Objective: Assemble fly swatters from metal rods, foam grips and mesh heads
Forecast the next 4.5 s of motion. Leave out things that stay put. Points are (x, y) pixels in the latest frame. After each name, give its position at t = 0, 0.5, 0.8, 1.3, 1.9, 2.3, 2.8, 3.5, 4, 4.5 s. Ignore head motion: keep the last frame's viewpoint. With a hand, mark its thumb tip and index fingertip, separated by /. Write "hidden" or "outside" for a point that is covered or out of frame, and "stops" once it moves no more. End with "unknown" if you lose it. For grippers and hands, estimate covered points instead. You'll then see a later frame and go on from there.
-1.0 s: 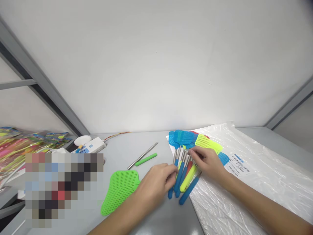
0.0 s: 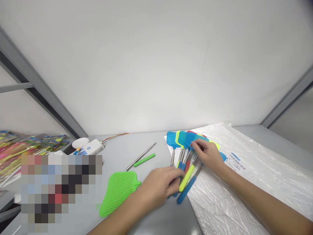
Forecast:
telescopic metal rod: (141, 156) (141, 156) (141, 156) (141, 156) (143, 151) (170, 152) (173, 156) (173, 156) (170, 165) (169, 170)
green foam grip: (144, 160) (144, 160) (147, 161) (151, 164) (147, 161) (146, 160) (148, 158) (149, 159) (160, 168) (164, 173)
left hand: (180, 181)/(185, 181) (178, 178)/(184, 175) (152, 165)/(155, 163) (150, 172)/(148, 170) (149, 170)/(146, 166) (146, 165)/(146, 161) (142, 163)/(150, 160) (145, 162)/(150, 159) (155, 172)/(159, 169) (154, 178)/(162, 175)
right hand: (193, 143)/(192, 148) (191, 143)/(191, 150) (189, 150)/(189, 152) (160, 159)/(160, 159) (156, 146)/(158, 146) (181, 154)/(182, 150) (185, 159)/(181, 154) (186, 159)/(182, 154) (180, 166)/(176, 163) (181, 170)/(175, 169)

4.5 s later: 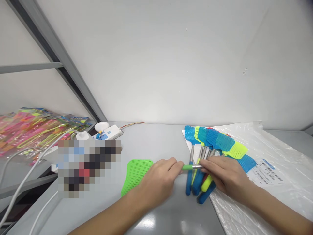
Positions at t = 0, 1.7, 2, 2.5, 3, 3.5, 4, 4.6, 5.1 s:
telescopic metal rod: (198, 166) (138, 130) (139, 133) (157, 145) (175, 156) stops
green mesh swatter head: (136, 174) (136, 174) (140, 179) (176, 161) (219, 140) (220, 143) stops
left hand: (175, 171)/(182, 169) (141, 135)/(141, 137) (143, 136)/(141, 142) (158, 148)/(159, 152) (171, 161)/(169, 165) (172, 162)/(170, 166) (172, 161)/(171, 163) stops
right hand: (205, 168)/(199, 165) (152, 188)/(148, 168) (143, 183)/(142, 166) unknown

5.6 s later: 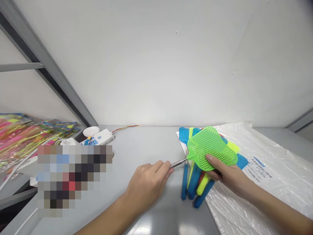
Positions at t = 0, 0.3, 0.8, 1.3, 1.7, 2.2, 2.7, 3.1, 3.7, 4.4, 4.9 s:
telescopic metal rod: (174, 165) (174, 164) (170, 160) (175, 168) (171, 164) (174, 165) (177, 167) (178, 174) (185, 171) (205, 173) (197, 177)
green foam grip: hidden hidden hidden hidden (123, 174) (119, 188) (117, 185) (123, 188) (123, 186) (122, 182) (122, 185)
green mesh swatter head: (211, 149) (213, 150) (206, 145) (210, 161) (205, 159) (194, 161) (226, 153) (239, 161) (255, 158) (312, 166) outside
left hand: (170, 170)/(167, 173) (169, 170)/(168, 171) (165, 166)/(164, 164) (166, 172)/(164, 174) (161, 167)/(162, 169) (169, 174)/(164, 176) (167, 173)/(160, 176) (173, 178)/(166, 179) (176, 179)/(168, 180) (173, 179)/(165, 181) (174, 182)/(166, 183)
right hand: (207, 155)/(220, 176) (207, 156)/(220, 179) (219, 143)/(209, 142) (203, 160)/(199, 156) (198, 157)/(195, 156) (190, 160)/(185, 162) (223, 152)/(216, 150) (192, 174)/(182, 171) (206, 170)/(194, 168) (222, 172)/(222, 173) (204, 178)/(210, 182)

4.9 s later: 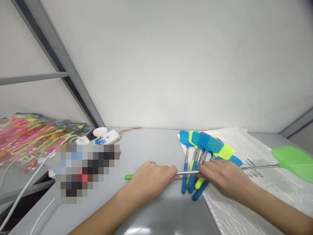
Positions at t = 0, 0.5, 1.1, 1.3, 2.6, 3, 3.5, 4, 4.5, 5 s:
telescopic metal rod: (196, 172) (206, 165) (217, 162) (242, 166) (204, 159) (229, 162) (212, 157) (243, 157) (195, 160) (188, 168)
green foam grip: (131, 177) (133, 172) (128, 170) (135, 173) hidden hidden hidden hidden hidden hidden
green mesh swatter head: (297, 163) outside outside hidden hidden hidden hidden (307, 140) (287, 141) (277, 151)
left hand: (176, 176)/(168, 177) (176, 171)/(168, 173) (170, 168)/(162, 170) (177, 172)/(168, 173) (169, 167)/(162, 170) (175, 173)/(173, 172) (167, 165)/(163, 166) (163, 167)/(163, 168) (168, 167)/(164, 169) (170, 173)/(169, 175)
right hand: (202, 173)/(207, 177) (206, 169)/(212, 170) (221, 164)/(228, 167) (199, 171)/(207, 172) (208, 160)/(205, 159) (191, 170)/(194, 171) (218, 159)/(217, 159) (209, 159)/(207, 164) (197, 162)/(201, 161) (195, 168)/(197, 172)

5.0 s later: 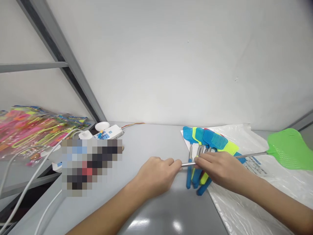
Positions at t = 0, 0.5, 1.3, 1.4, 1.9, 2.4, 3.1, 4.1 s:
telescopic metal rod: (194, 164) (202, 154) (195, 154) (195, 155) (184, 161) (181, 158) (205, 143) (206, 147)
green mesh swatter head: (291, 149) (272, 142) (247, 137) (247, 139) (216, 156) (212, 150) (211, 130) (208, 132)
left hand: (175, 169)/(174, 170) (173, 162)/(169, 164) (173, 161)/(169, 163) (172, 161)/(168, 162) (176, 165)/(172, 166) (174, 164)/(172, 165) (195, 163)/(200, 154) (223, 164)/(201, 144)
right hand: (201, 164)/(203, 169) (206, 156)/(209, 157) (213, 153)/(210, 155) (221, 151)/(212, 157) (207, 154)/(206, 134) (211, 144)/(207, 142) (224, 132)/(213, 124) (223, 162)/(213, 147)

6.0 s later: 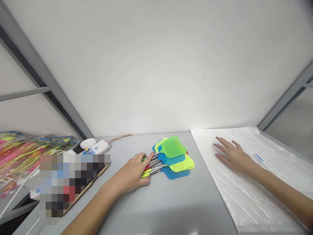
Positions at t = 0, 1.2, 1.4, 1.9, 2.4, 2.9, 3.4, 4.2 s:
telescopic metal rod: (156, 155) (150, 142) (150, 142) (150, 142) (150, 142) (148, 143) (154, 136) (170, 172)
green foam grip: (144, 159) (138, 143) (138, 143) (138, 143) (138, 143) (135, 144) (140, 137) (160, 174)
green mesh swatter head: (173, 147) (170, 141) (170, 141) (170, 141) (170, 141) (171, 141) (185, 134) (200, 163)
bunch of colorful fly swatters: (163, 163) (159, 150) stops
white plastic mailer bag: (257, 176) (207, 161) stops
left hand: (146, 176)/(156, 153) (150, 164)/(158, 150) (154, 178)/(163, 169) (151, 180)/(159, 170) (145, 169)/(151, 167) (146, 171)/(147, 172) (143, 170)/(146, 166) (161, 179)/(160, 177)
right hand: (216, 154)/(212, 145) (157, 203)/(148, 179) (159, 202)/(150, 181) (160, 199)/(151, 181) (162, 191)/(154, 182) (153, 141)/(153, 142) (158, 137)/(161, 139) (177, 173)/(174, 171)

